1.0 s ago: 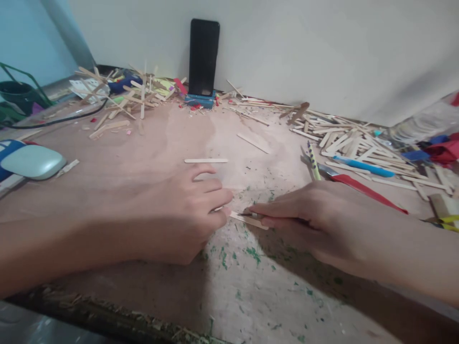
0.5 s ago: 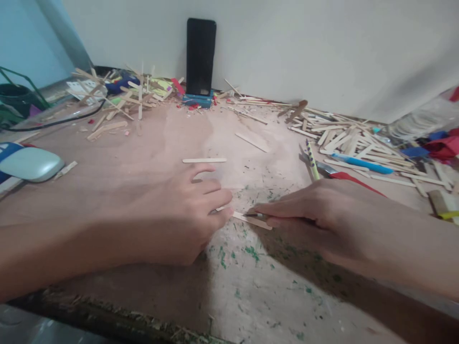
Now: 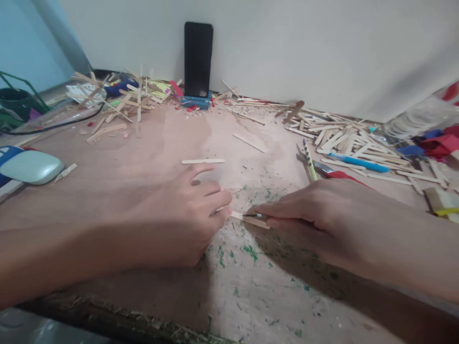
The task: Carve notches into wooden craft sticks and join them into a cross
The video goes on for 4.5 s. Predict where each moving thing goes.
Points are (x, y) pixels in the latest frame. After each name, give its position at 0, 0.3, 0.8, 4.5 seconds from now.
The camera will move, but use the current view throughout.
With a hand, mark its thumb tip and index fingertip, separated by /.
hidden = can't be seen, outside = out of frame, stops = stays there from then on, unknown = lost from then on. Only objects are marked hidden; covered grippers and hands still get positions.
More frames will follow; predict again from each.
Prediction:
metal craft knife: hidden (261, 217) (263, 217) (253, 210)

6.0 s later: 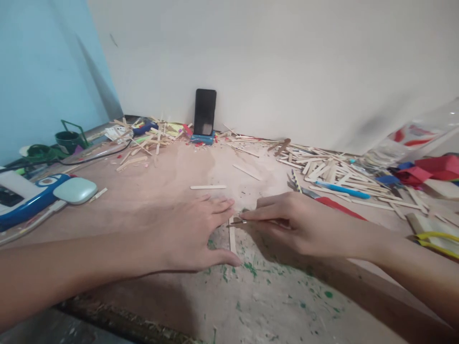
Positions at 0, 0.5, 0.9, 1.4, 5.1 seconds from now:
wooden craft stick: (232, 238) (228, 229) stops
metal craft knife: (274, 221) (269, 186) (269, 200) (270, 202) (263, 198)
left hand: (245, 263)/(236, 207) (238, 254)/(232, 203) stops
right hand: (260, 226)/(239, 224) (252, 194)/(249, 193) (254, 178)/(248, 204) (235, 204)/(261, 215) (235, 191)/(236, 197)

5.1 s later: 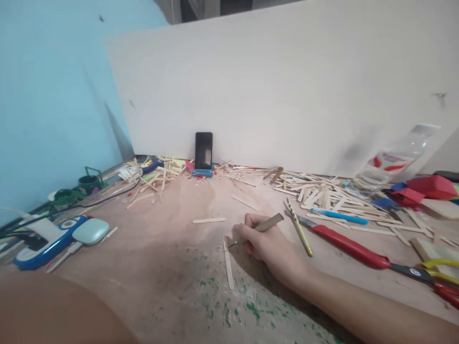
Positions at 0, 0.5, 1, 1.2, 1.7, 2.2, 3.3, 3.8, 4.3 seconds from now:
right hand: (231, 224)/(233, 230) (232, 223)/(233, 229) (232, 223)/(233, 221) (231, 224)/(233, 228) (232, 225)/(234, 225) (233, 224)/(236, 232) (232, 226)/(233, 227) (232, 223)/(232, 225) (235, 225)/(249, 240)

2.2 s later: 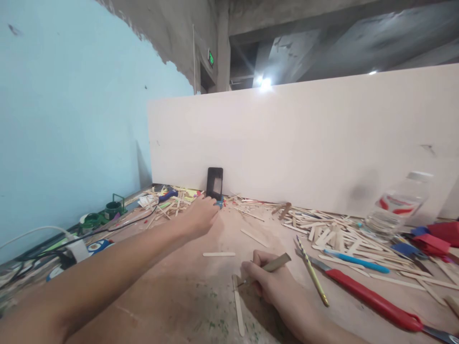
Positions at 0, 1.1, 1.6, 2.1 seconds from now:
left hand: (218, 217)/(218, 209) (221, 179)/(214, 175) (219, 177)/(213, 172) (213, 179)/(212, 178)
right hand: (240, 260)/(243, 269) (239, 261)/(240, 263) (239, 259)/(239, 261) (242, 261)/(256, 279)

